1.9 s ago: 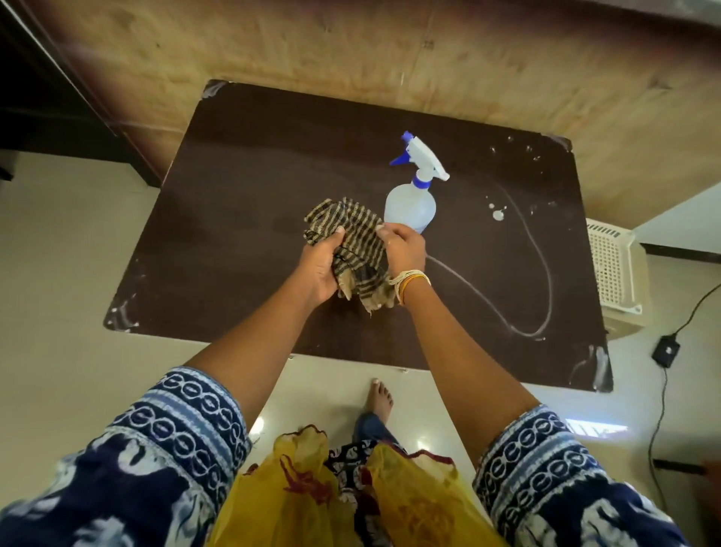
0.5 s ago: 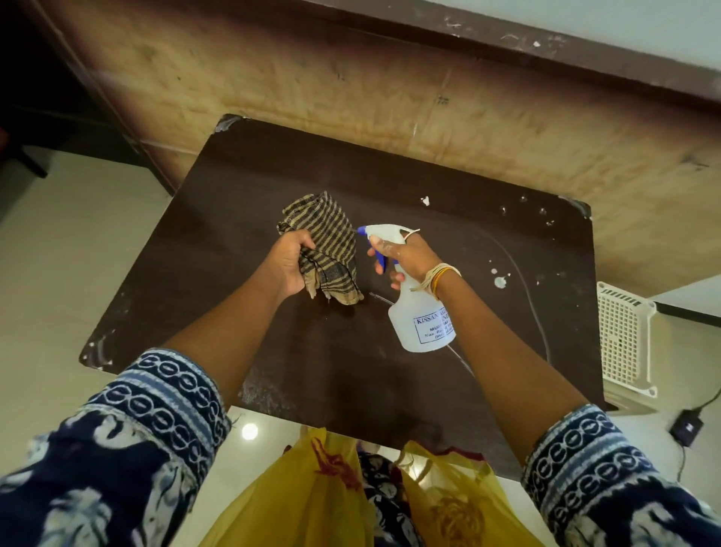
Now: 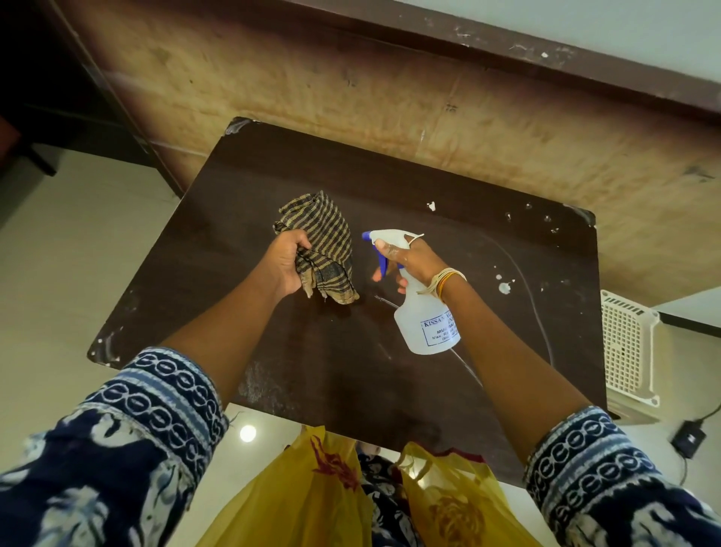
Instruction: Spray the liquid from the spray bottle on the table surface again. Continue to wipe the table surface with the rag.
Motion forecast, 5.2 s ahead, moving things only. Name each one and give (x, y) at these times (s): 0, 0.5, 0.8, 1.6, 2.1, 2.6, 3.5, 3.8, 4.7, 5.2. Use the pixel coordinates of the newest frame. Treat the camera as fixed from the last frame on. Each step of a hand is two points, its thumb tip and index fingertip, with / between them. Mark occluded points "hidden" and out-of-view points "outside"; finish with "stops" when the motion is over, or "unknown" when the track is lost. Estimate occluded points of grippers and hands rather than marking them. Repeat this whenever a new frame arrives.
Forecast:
striped brown rag: (321, 244) (300, 246) (271, 244) (328, 239) (471, 246) (440, 267) (352, 275) (405, 248) (435, 291) (317, 337)
white spray bottle with blue nozzle: (421, 308) (383, 281) (328, 218) (299, 188) stops
left hand: (310, 250)/(324, 235) (289, 252)/(300, 236) (258, 250)/(269, 234) (334, 233)/(337, 230) (410, 262)/(405, 251) (372, 325)/(341, 279) (350, 338)/(303, 286) (332, 355)/(293, 296) (319, 360)/(279, 305) (245, 421)/(213, 352)
right hand: (380, 240)/(377, 241) (355, 211)/(357, 208) (300, 169)/(306, 165) (338, 224)/(336, 230) (462, 221)/(459, 227) (400, 274)/(410, 251) (330, 309)/(324, 282) (387, 265)/(390, 240) (408, 303)/(417, 278) (280, 361)/(286, 326)

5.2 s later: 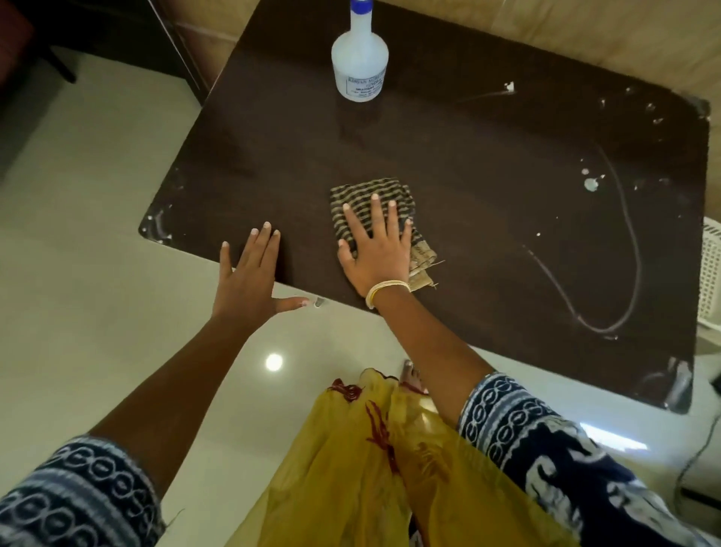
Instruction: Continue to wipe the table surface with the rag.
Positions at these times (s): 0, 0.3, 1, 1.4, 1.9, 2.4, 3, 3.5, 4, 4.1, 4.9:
striped brown rag: (380, 223) (315, 261) (373, 287) (463, 218) (523, 82) (519, 77) (469, 80) (570, 93) (628, 97) (660, 104) (695, 142)
left hand: (308, 300)/(270, 233) (278, 328)/(245, 260) (313, 298)/(302, 252) (399, 223)/(392, 195) (462, 137)/(450, 107) (471, 145)/(440, 98) (468, 148)/(440, 98) (467, 149)/(442, 99) (533, 137)/(506, 81) (551, 140)/(526, 83) (552, 151)/(537, 91)
right hand: (340, 247)/(345, 211) (298, 292)/(284, 262) (388, 269)/(375, 258) (498, 198)/(472, 190) (499, 85)/(510, 64) (498, 89)/(498, 65) (452, 102)/(440, 81) (533, 97)/(544, 73) (598, 108)/(606, 85) (624, 111)/(635, 93) (661, 137)/(679, 123)

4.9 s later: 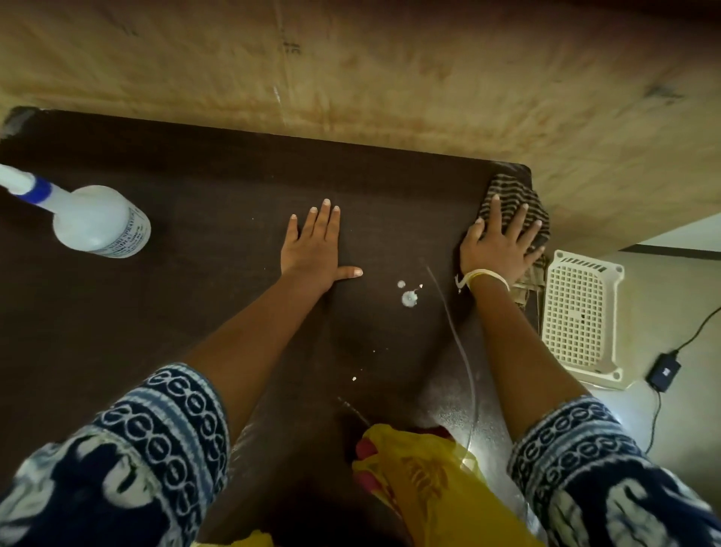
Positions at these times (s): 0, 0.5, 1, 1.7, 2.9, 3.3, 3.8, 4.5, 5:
striped brown rag: (515, 226) (310, 189) (299, 270) (312, 326) (283, 340) (302, 387) (148, 468) outside outside
left hand: (364, 266)/(333, 201) (254, 316)/(198, 247) (242, 381)/(191, 300) (263, 398)/(221, 318) (179, 471)/(129, 390) (178, 472)/(128, 393) outside/(37, 497) outside (219, 544)/(221, 506)
right hand: (480, 225)/(498, 202) (272, 212)/(270, 182) (278, 301)/(266, 270) (272, 363)/(271, 324) (276, 370)/(261, 338) (274, 412)/(269, 373) (123, 499)/(115, 459) outside outside/(237, 544)

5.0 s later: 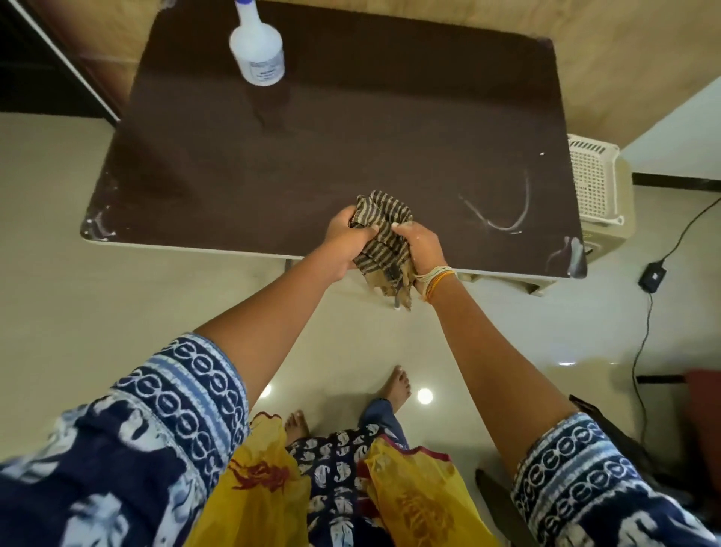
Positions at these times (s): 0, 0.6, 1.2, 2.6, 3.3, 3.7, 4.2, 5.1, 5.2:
striped brown rag: (382, 240) (440, 203) (531, 187) (557, 161) (551, 106) (552, 134) (467, 188) (276, 252) (260, 262)
left hand: (376, 227)/(371, 211) (407, 187)/(401, 164) (423, 212)/(413, 174) (483, 214)/(472, 147) (486, 209)/(476, 133) (484, 209)/(472, 142) (394, 266)/(368, 194) (259, 291)/(247, 266) (250, 288)/(247, 277)
right hand: (391, 228)/(387, 228) (410, 223)/(408, 197) (506, 182)/(518, 163) (534, 163)/(540, 143) (534, 109)/(543, 91) (529, 139)/(536, 118) (442, 189)/(445, 168) (264, 261)/(259, 257) (267, 256)/(260, 272)

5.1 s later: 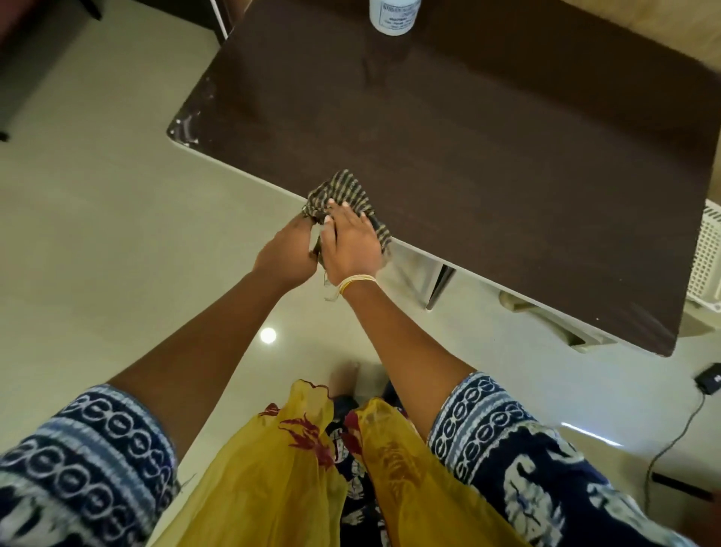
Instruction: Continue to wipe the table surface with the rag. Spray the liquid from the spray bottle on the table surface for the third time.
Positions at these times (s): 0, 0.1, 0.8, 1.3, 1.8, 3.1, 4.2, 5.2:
striped brown rag: (347, 212) (329, 218) (426, 193) (381, 99) (325, 21) (335, 17) (331, 23) (378, 100)
white spray bottle with blue nozzle: (394, 11) (394, 11) (394, 11) (394, 11) outside (409, 111) (411, 83) (389, 21)
left hand: (317, 246)/(313, 217) (310, 239)/(309, 227) (425, 144)/(440, 164) (359, 56)/(375, 77) outside/(327, 4) outside outside/(335, 4) (379, 57)/(389, 83)
right hand: (334, 218)/(328, 211) (339, 213)/(326, 227) (438, 180)/(424, 170) (435, 92)/(425, 76) outside outside/(380, 15) outside (399, 72)/(386, 93)

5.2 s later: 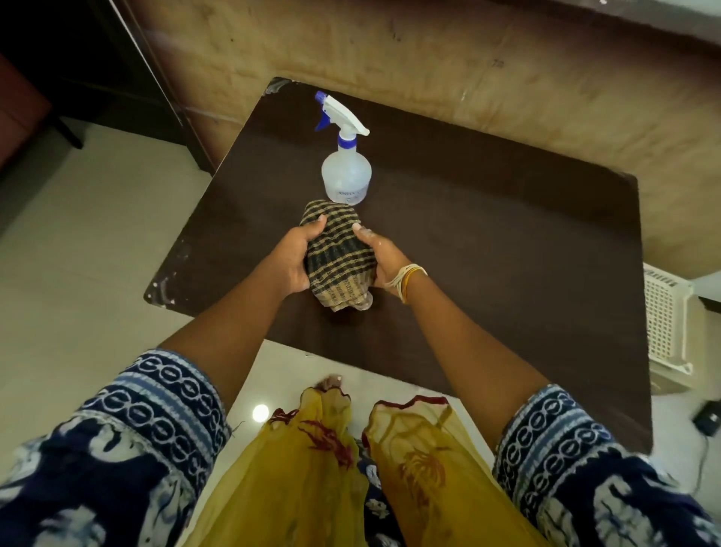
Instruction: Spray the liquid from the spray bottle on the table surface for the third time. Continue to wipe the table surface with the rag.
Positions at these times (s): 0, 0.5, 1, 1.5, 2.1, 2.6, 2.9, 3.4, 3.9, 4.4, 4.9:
striped brown rag: (337, 254) (465, 364) (506, 356) (455, 339) (632, 403) (644, 393) (647, 410) (632, 434) (637, 358) (644, 436) (595, 438)
left hand: (332, 225)/(344, 238) (452, 329)/(443, 327) (415, 370)/(402, 327) (394, 388)/(391, 327) (499, 406)/(512, 358) (496, 407)/(511, 359) (506, 420)/(524, 364) (607, 410)/(620, 353) (607, 399)/(624, 332) (612, 399)/(631, 334) (609, 395)/(630, 331)
right hand: (352, 232)/(343, 243) (476, 356)/(471, 343) (474, 353)/(485, 330) (422, 347)/(425, 320) (599, 386)/(613, 370) (636, 395)/(648, 396) (637, 414)/(650, 415) (644, 420)/(643, 415) (645, 344)/(644, 334) (640, 427)/(650, 427) (597, 426)/(601, 440)

